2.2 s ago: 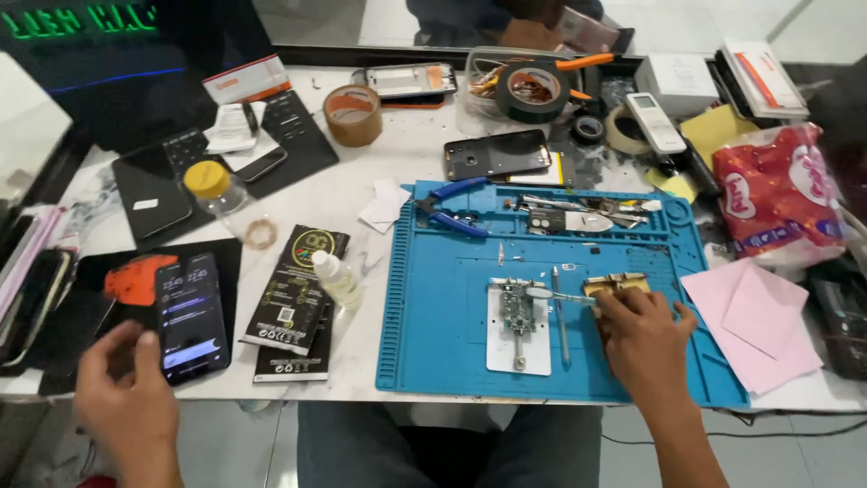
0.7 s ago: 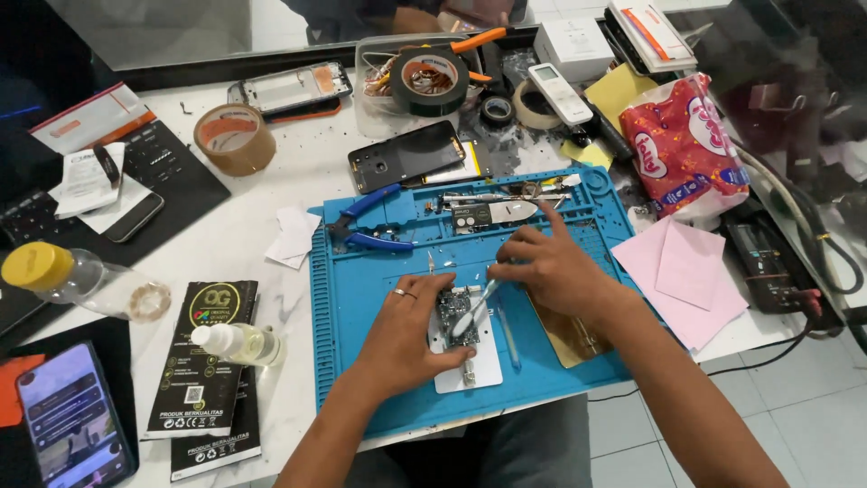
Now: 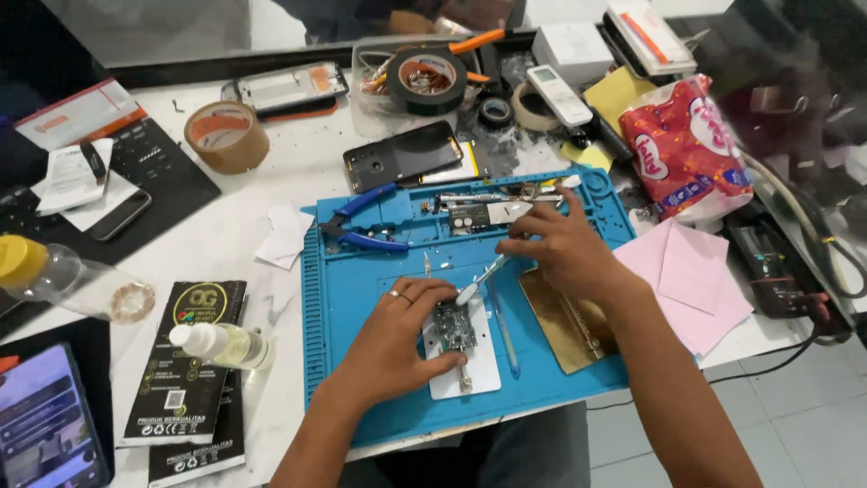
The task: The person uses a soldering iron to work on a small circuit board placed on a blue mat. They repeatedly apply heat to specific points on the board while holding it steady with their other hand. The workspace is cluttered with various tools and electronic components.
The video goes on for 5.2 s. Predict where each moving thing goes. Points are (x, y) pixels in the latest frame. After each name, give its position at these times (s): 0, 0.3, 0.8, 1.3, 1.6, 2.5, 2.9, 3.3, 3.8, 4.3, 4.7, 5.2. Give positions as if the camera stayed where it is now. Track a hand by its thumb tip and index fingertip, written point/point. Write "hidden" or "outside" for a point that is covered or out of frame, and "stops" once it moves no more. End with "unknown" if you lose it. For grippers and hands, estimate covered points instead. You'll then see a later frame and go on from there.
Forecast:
light blue and white toothbrush: (499, 263) (492, 265) (494, 277) (501, 274) (502, 263) (493, 270) (484, 285) (485, 287) (483, 285) (486, 271) (483, 275) (498, 271)
left hand: (467, 359)/(458, 294) (461, 359)/(456, 292) (448, 353)/(447, 281) (449, 361)/(438, 269) (448, 362)/(436, 269) (446, 355)/(439, 272) (446, 356)/(432, 262) (464, 355)/(442, 261) (451, 327)/(450, 298) (462, 348)/(447, 283) (461, 348)/(448, 286) (462, 346)/(451, 289)
right hand: (543, 250)/(503, 250) (543, 247)/(503, 251) (522, 264)/(494, 267) (542, 266)/(501, 260) (543, 256)/(498, 248) (519, 267)/(493, 270) (510, 274)/(485, 277) (516, 270)/(488, 270) (518, 271)/(488, 274) (543, 256)/(494, 260) (524, 266)/(486, 266) (540, 266)/(503, 263)

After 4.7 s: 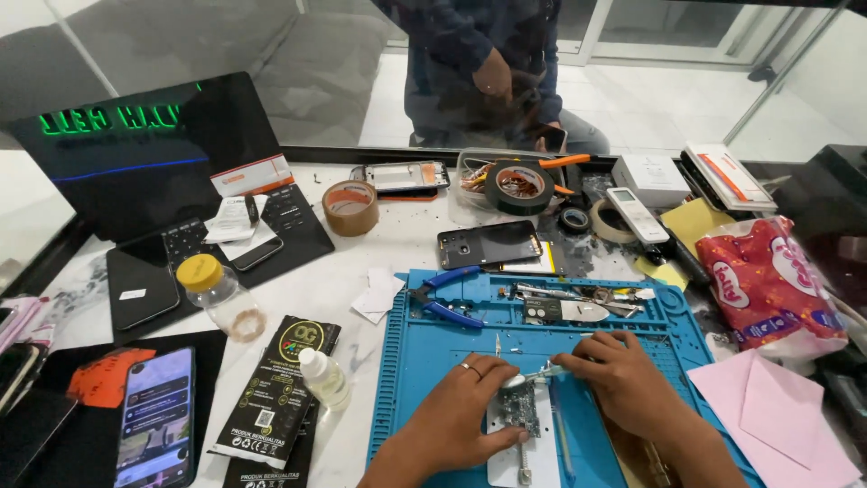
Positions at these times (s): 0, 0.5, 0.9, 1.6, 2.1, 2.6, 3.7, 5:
light blue and white toothbrush: (549, 370) (565, 369) (557, 393) (564, 381) (567, 374) (567, 378) (600, 356) (545, 358)
left hand: (528, 435)/(520, 371) (527, 434)/(522, 375) (523, 447)/(526, 376) (524, 441)/(524, 375) (523, 441)/(523, 377) (522, 443)/(522, 379) (520, 445)/(522, 380) (524, 435)/(528, 390)
right hand: (591, 369)/(553, 361) (609, 373)/(571, 362) (589, 377)/(559, 381) (602, 376)/(562, 369) (602, 372)/(570, 362) (610, 374)/(565, 365) (634, 347)/(599, 341) (552, 356)/(539, 352)

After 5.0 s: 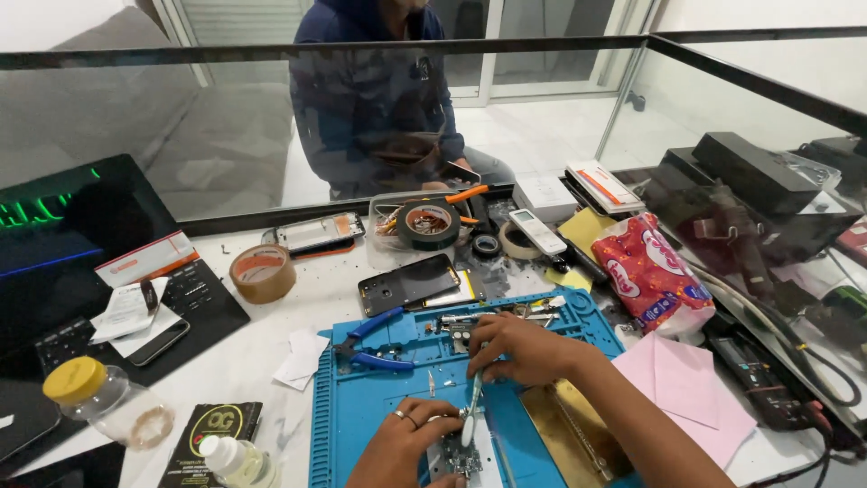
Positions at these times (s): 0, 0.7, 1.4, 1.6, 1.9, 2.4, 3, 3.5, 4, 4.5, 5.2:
light blue and white toothbrush: (477, 385) (472, 392) (466, 397) (465, 407) (464, 408) (471, 387) (473, 391) (469, 419) (470, 397) (467, 396) (475, 386)
left hand: (468, 469)/(466, 422) (470, 466)/(459, 410) outside/(454, 402) (469, 481)/(458, 408) (463, 480)/(454, 398) (463, 482)/(457, 402) (463, 482)/(460, 406) (460, 479)/(458, 404) (463, 481)/(459, 409) (462, 475)/(460, 408) (467, 485)/(461, 405)
right hand: (483, 382)/(470, 380) (488, 379)/(470, 376) (480, 384)/(462, 383) (470, 396)/(459, 394) (473, 394)/(462, 389) (490, 374)/(472, 374) (487, 377)/(470, 374) (470, 403)/(461, 401) (483, 380)/(466, 378) (482, 384)/(461, 377) (485, 375)/(472, 372)

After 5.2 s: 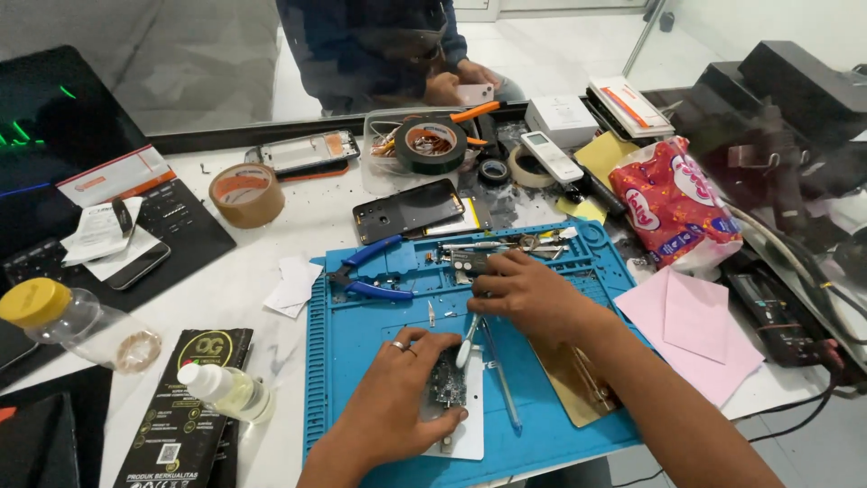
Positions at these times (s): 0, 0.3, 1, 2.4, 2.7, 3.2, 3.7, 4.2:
light blue and white toothbrush: (475, 320) (475, 318) (491, 309) (475, 326) (477, 317) (468, 346) (482, 316) (487, 304)
right hand: (487, 308)/(473, 306) (494, 312)/(471, 303) (515, 278)/(489, 292) (490, 311)/(472, 312) (491, 298)/(475, 302) (483, 323)/(460, 327) (521, 315)/(480, 305) (514, 280)/(484, 291)

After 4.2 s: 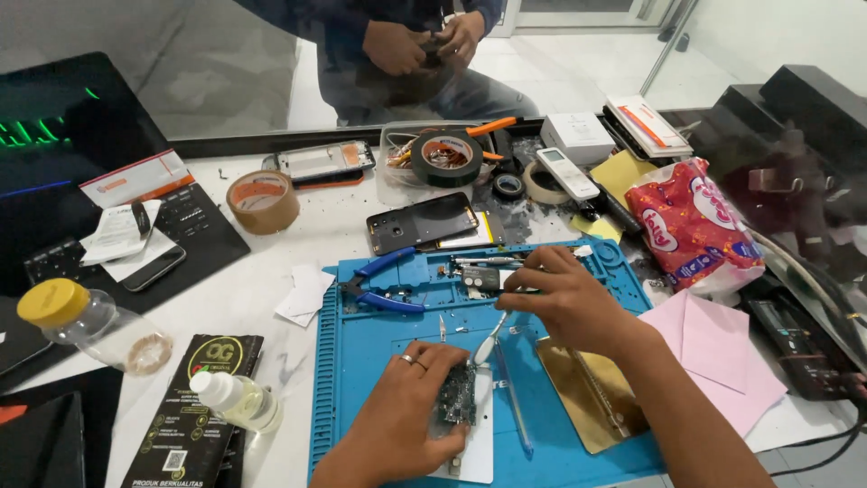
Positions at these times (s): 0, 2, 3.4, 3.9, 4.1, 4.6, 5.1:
light blue and white toothbrush: (501, 320) (474, 362) (472, 344) (469, 340) (463, 352) stops
left hand: (470, 431)/(471, 358) outside (471, 442)/(467, 356) outside unknown
right hand: (529, 296)/(499, 307) (485, 330)/(460, 347) (486, 328)/(470, 332) (502, 323)/(464, 335) (478, 315)/(452, 334) (483, 334)/(467, 339) (490, 329)/(461, 340)

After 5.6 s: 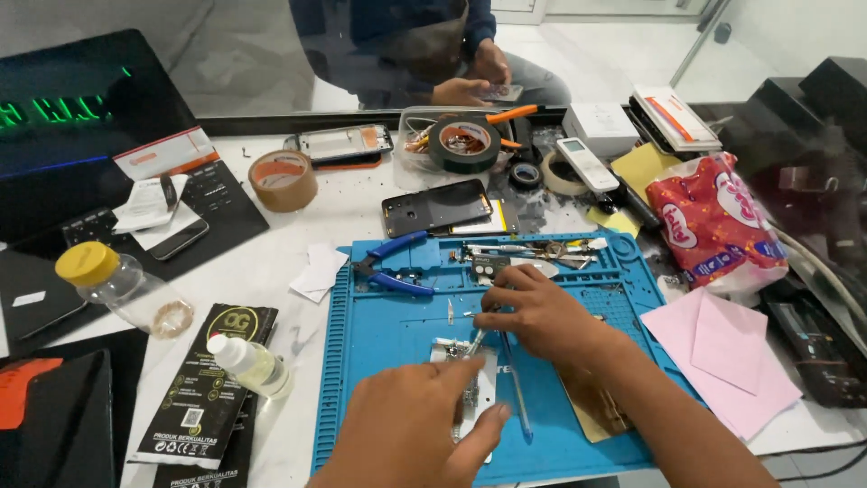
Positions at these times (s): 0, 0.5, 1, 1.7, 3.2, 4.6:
light blue and white toothbrush: (480, 335) (478, 338) (478, 330) (475, 328) (479, 310) (482, 306)
left hand: (506, 410)/(482, 349) (459, 411)/(469, 324) (452, 412)/(462, 329) (453, 406)/(460, 325) stops
right hand: (506, 314)/(480, 321) (496, 312)/(479, 316) (498, 306)/(478, 311) (489, 308)/(472, 315) (501, 305)/(473, 303) (501, 298)/(480, 297)

